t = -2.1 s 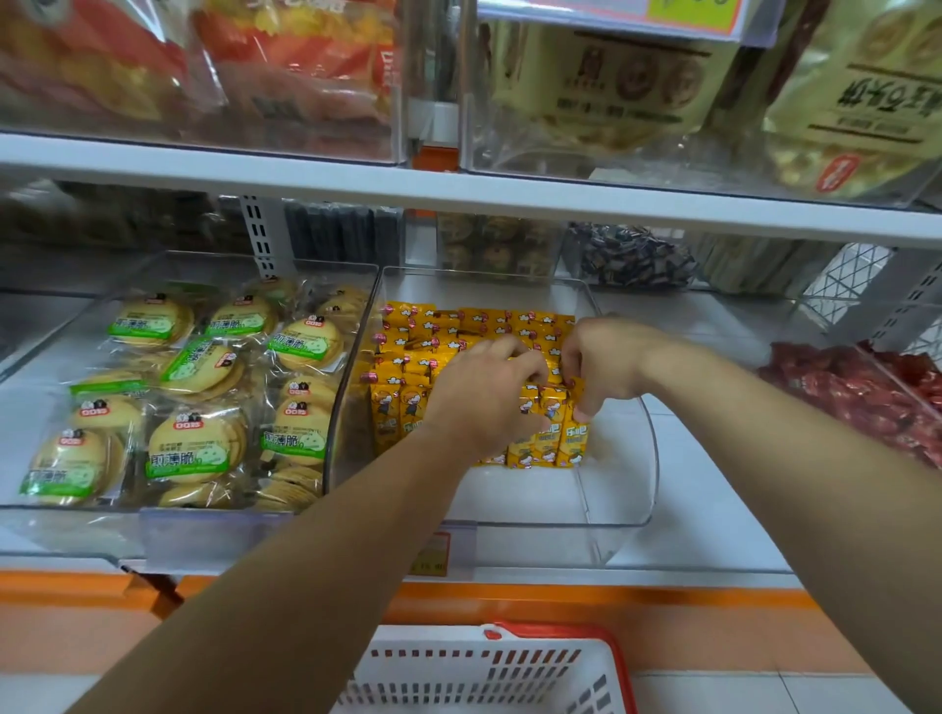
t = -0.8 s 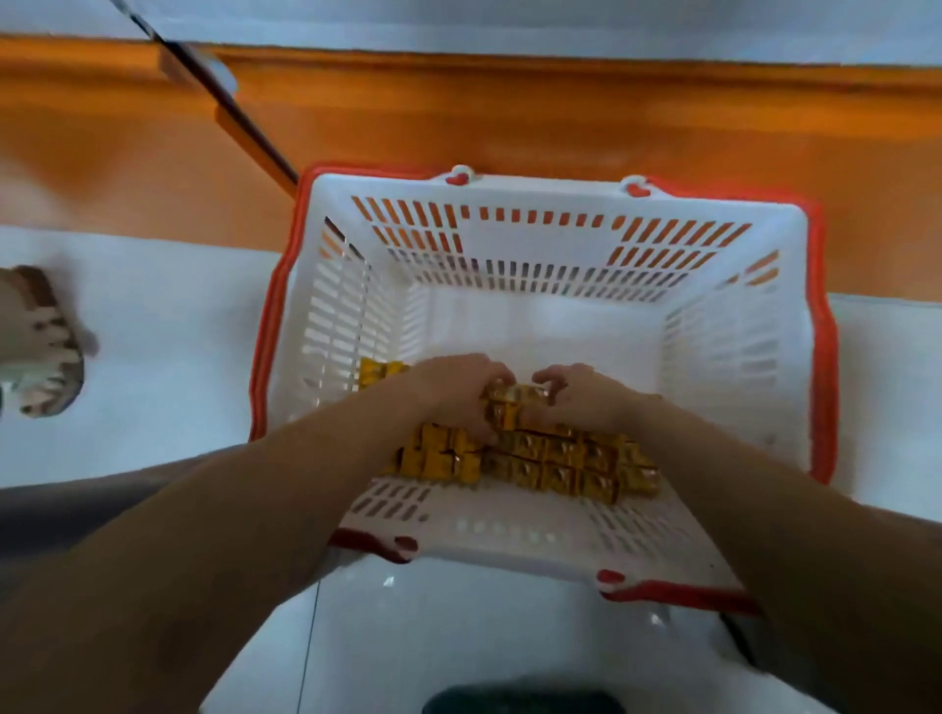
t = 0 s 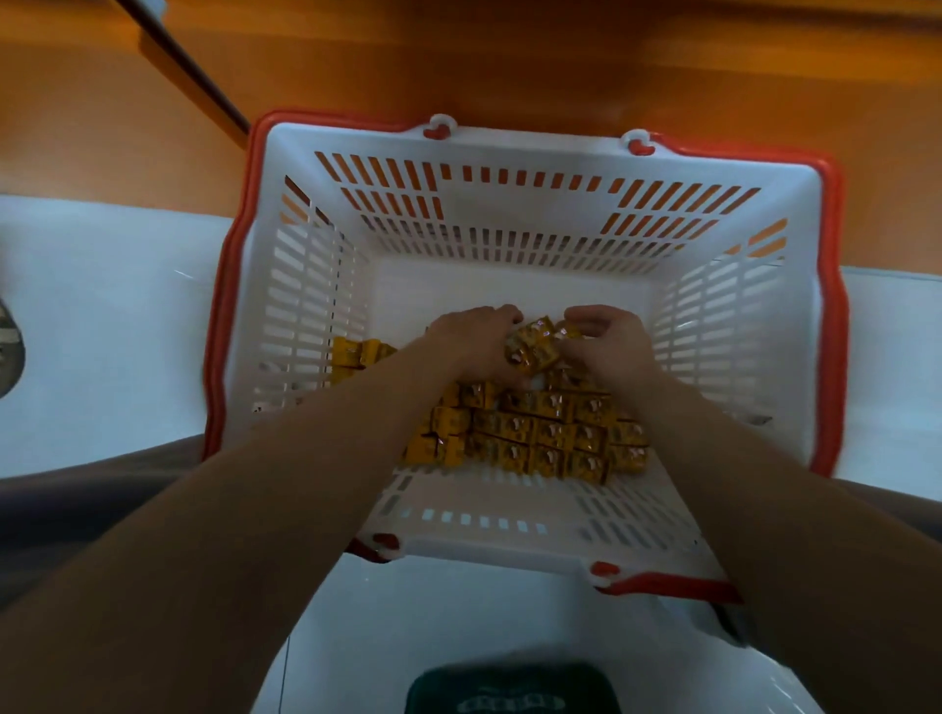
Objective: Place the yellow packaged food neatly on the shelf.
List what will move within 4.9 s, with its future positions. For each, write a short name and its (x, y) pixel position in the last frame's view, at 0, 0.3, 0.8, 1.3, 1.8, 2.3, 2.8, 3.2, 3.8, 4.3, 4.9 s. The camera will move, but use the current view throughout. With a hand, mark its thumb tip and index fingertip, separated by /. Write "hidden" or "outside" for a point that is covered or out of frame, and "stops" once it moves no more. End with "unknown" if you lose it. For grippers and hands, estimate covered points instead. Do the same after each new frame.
yellow snack packet: hidden (563, 349) (528, 375) (584, 323) outside hidden hidden hidden outside outside hidden
yellow snack packet: hidden hidden hidden (529, 325) outside hidden hidden hidden hidden hidden hidden
yellow snack packet: (533, 345) (528, 334) (487, 334) (470, 316) (617, 32) hidden hidden hidden hidden hidden hidden
yellow snack packet: hidden hidden (477, 288) (460, 264) outside hidden hidden hidden hidden hidden hidden
left hand: (532, 389)/(514, 316) (531, 377)/(509, 321) (502, 326)/(462, 287) (515, 282)/(461, 263) outside unknown
right hand: (555, 342)/(563, 315) (566, 314)/(564, 304) (518, 411)/(534, 383) (545, 352)/(558, 338) unknown

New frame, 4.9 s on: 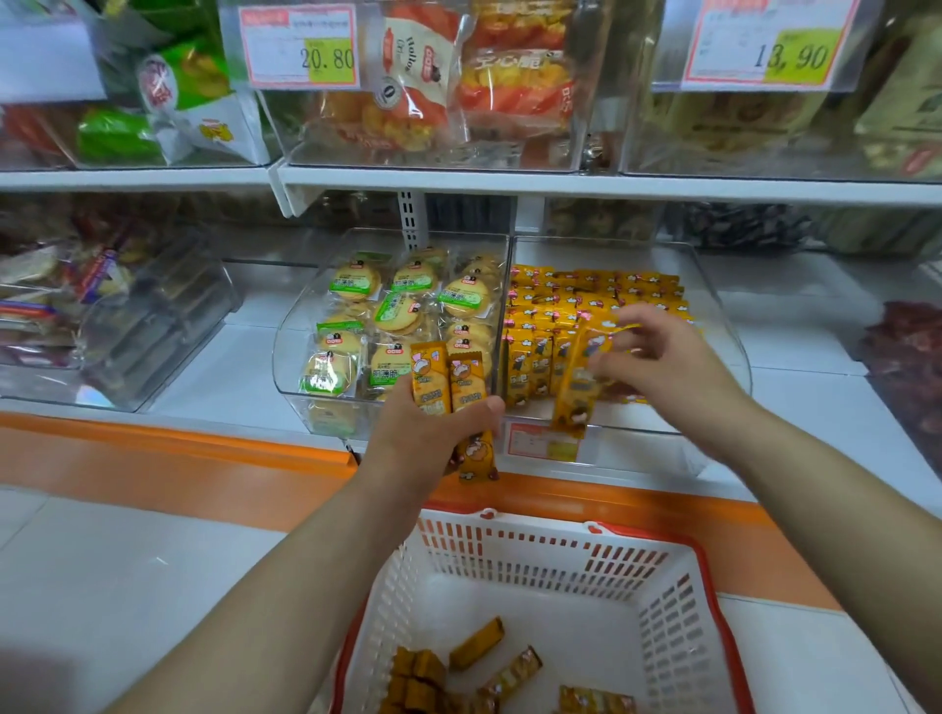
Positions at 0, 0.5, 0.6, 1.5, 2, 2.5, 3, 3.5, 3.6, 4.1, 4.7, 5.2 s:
yellow snack packet: (577, 380) (540, 375) stops
yellow snack packet: (471, 412) (471, 411) (473, 412) (578, 400) (577, 366) (569, 377) stops
yellow snack packet: (430, 389) (430, 386) (432, 386) (492, 405) (485, 388) (501, 397) (570, 425) (588, 423) (590, 415) (595, 371) (592, 379) (592, 379)
left hand: (503, 403)/(477, 383) (501, 396)/(470, 377) (503, 396)/(472, 376) (529, 408)/(522, 387) (507, 395)/(475, 368) (524, 399)/(494, 375) (588, 437)/(560, 395) (591, 423)/(586, 392) (589, 422)/(581, 386) (533, 421)/(493, 393) (536, 473)/(524, 449) (496, 664)/(478, 627)
right hand: (582, 362)/(594, 322) (541, 364)/(546, 336) (542, 366)/(549, 339) (602, 409)/(596, 366) (571, 362)/(573, 323) (572, 381)/(587, 338) (603, 401)/(586, 385) (595, 397)/(583, 352) (593, 391)/(588, 352) (592, 362)/(594, 335) (593, 417)/(596, 397) (573, 651)/(573, 637)

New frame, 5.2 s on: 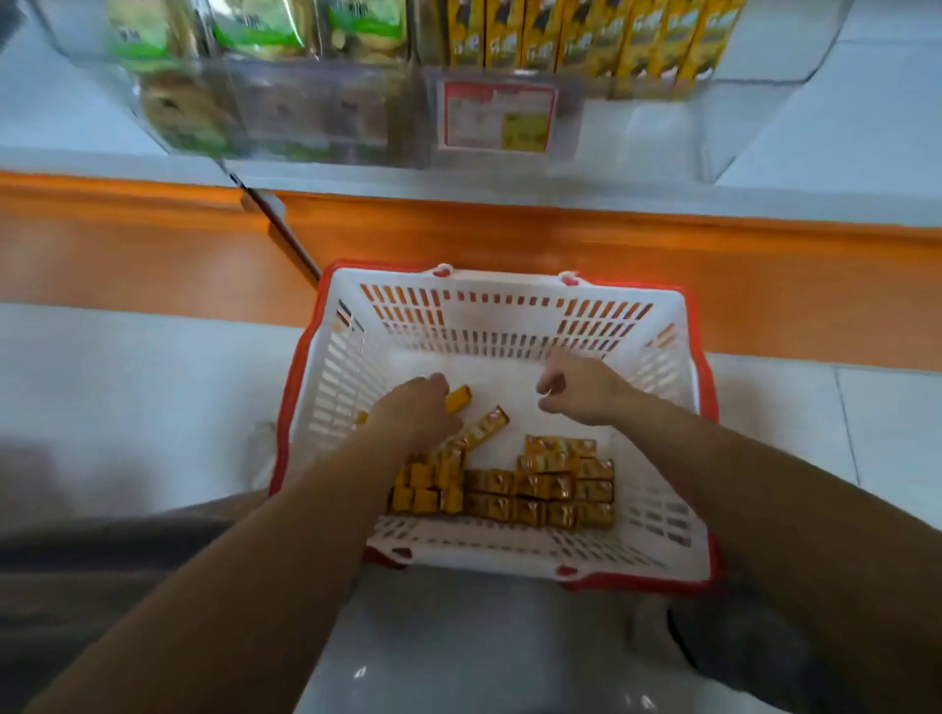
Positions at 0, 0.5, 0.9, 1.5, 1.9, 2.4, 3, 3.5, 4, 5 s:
yellow snack packet: (561, 446) (539, 441) (536, 439) (576, 368) (795, 162) hidden outside outside outside outside
yellow snack packet: hidden hidden hidden (540, 344) (608, 181) (583, 105) (469, 44) outside outside (608, 24)
yellow snack packet: (480, 430) (491, 425) (487, 402) (498, 343) (522, 177) (543, 120) (455, 63) (419, 14) (440, 25) (524, 52)
yellow snack packet: (455, 400) (471, 399) (470, 394) (466, 346) (447, 194) (473, 148) (385, 81) outside outside (443, 64)
left hand: (458, 419)/(440, 390) (488, 446)/(460, 397) (487, 427)/(458, 394) (529, 340)/(500, 340) (563, 152)/(547, 157) (611, 18)/(582, 103) outside/(499, 31) outside outside (562, 19)/(555, 38)
right hand: (538, 404)/(539, 393) (528, 454)/(549, 452) (529, 475)/(551, 460) (535, 344)/(540, 337) (607, 166)/(588, 155) (639, 79)/(612, 91) outside outside (624, 11)/outside (589, 60)/outside

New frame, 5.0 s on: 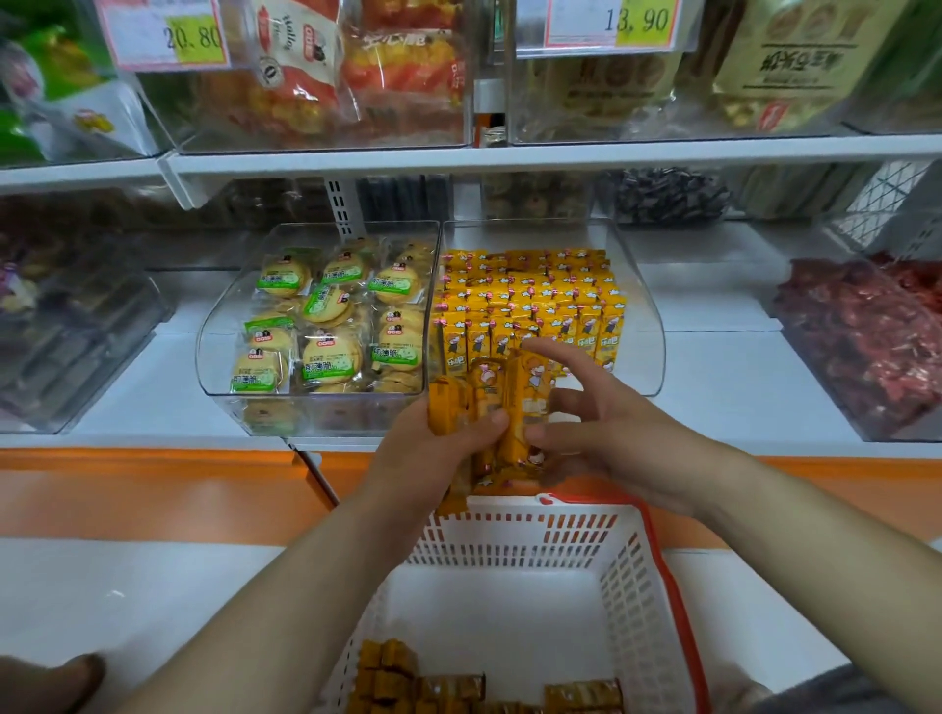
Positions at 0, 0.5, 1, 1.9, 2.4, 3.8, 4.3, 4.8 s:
yellow snack packet: (530, 412) (582, 337) (570, 353) hidden hidden hidden hidden hidden
yellow snack packet: (490, 420) (477, 404) (479, 400) (568, 426) (541, 469) (576, 350) hidden hidden
yellow snack packet: (449, 437) (432, 421) (436, 415) (495, 454) (461, 428) (558, 314) (622, 333) (647, 318)
left hand: (507, 414)/(506, 404) (485, 393)/(481, 390) (485, 387)/(483, 382) (557, 448)/(548, 420) (522, 396)/(522, 390) (590, 333)/(580, 314) (615, 348)/(602, 313) (643, 309)/(637, 274)
right hand: (521, 439)/(517, 344) (596, 335)/(606, 308) (573, 346)/(575, 318) (563, 387)/(548, 370) (519, 457)/(510, 386) (586, 300)/(598, 283) (665, 343)/(671, 324) (643, 298)/(637, 262)

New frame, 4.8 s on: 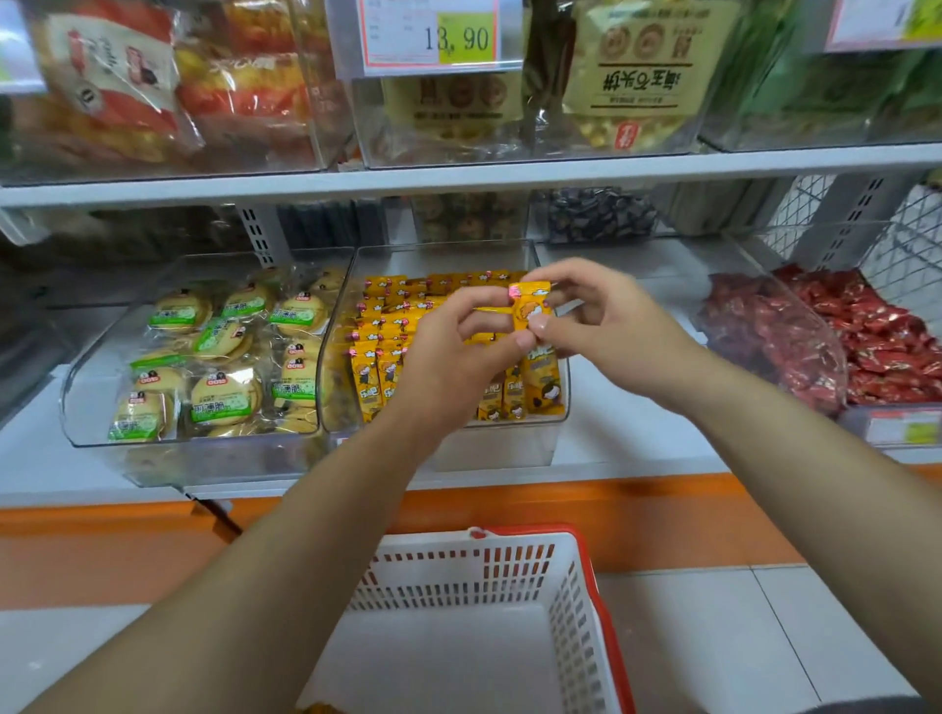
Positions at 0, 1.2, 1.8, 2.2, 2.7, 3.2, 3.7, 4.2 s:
yellow snack packet: (536, 343) (526, 377) (519, 390) hidden hidden hidden hidden hidden
yellow snack packet: hidden hidden hidden hidden hidden outside (454, 707) (435, 592)
yellow snack packet: hidden hidden outside outside outside outside (420, 692) (387, 596)
yellow snack packet: hidden hidden hidden hidden hidden (490, 704) outside outside
left hand: (531, 333)/(520, 298) (506, 365)/(500, 337) (433, 591)/(433, 573) outside/(410, 689) outside outside/(413, 708) outside/(411, 691) (425, 614)/(399, 588)
right hand: (528, 322)/(519, 286) (522, 357)/(541, 359) (460, 562)/(458, 534) outside/(472, 708) outside outside (456, 703)/(475, 709) (442, 612)/(434, 610)

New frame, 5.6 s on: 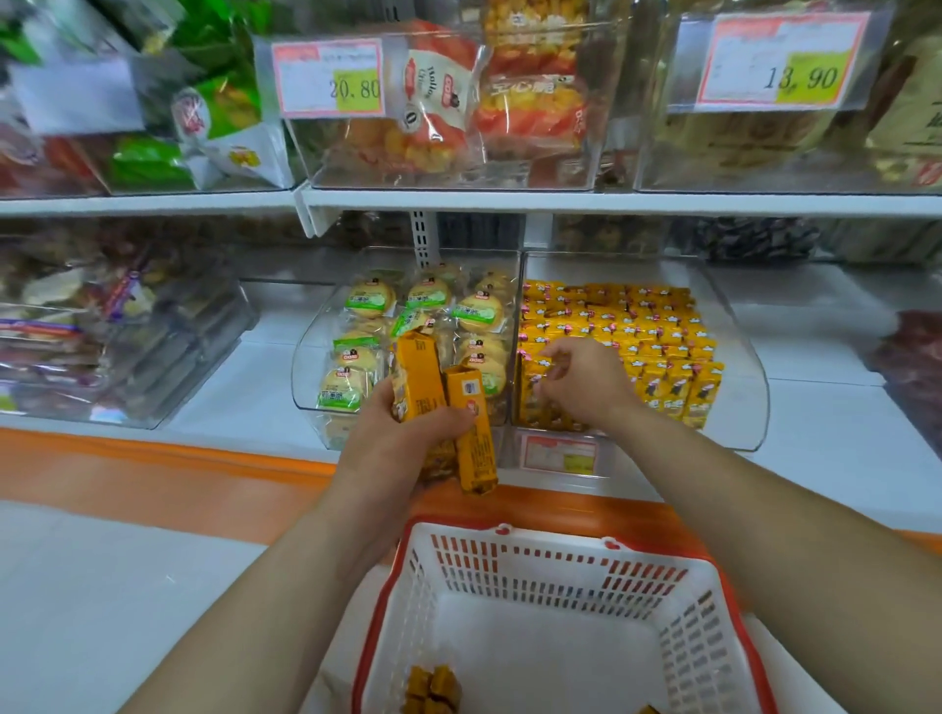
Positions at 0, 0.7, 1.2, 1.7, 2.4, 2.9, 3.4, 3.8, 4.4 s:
yellow snack packet: (473, 430) (545, 453) (581, 448) (597, 372) (567, 395) stops
yellow snack packet: (424, 390) (512, 413) (531, 416) (475, 396) (497, 400) (612, 431) (635, 502) (636, 398) (584, 399)
yellow snack packet: (403, 395) (478, 410) (491, 409) (484, 400) (475, 387) (567, 411) (533, 430) (505, 427) (497, 418)
left hand: (474, 418)/(457, 382) (554, 439)/(533, 408) (565, 440)/(547, 409) (509, 425)/(488, 389) (540, 433)/(503, 388) (647, 478)/(587, 413) (602, 437)/(557, 420) (518, 425)/(510, 394) (509, 411)/(498, 392)
right hand: (532, 388)/(538, 355) (547, 459)/(553, 392) (588, 466)/(581, 394) (591, 372)/(612, 336) (579, 404)/(580, 379) (593, 420)/(596, 390) (603, 487)/(583, 441) (621, 377)/(646, 345) (590, 394)/(592, 373)

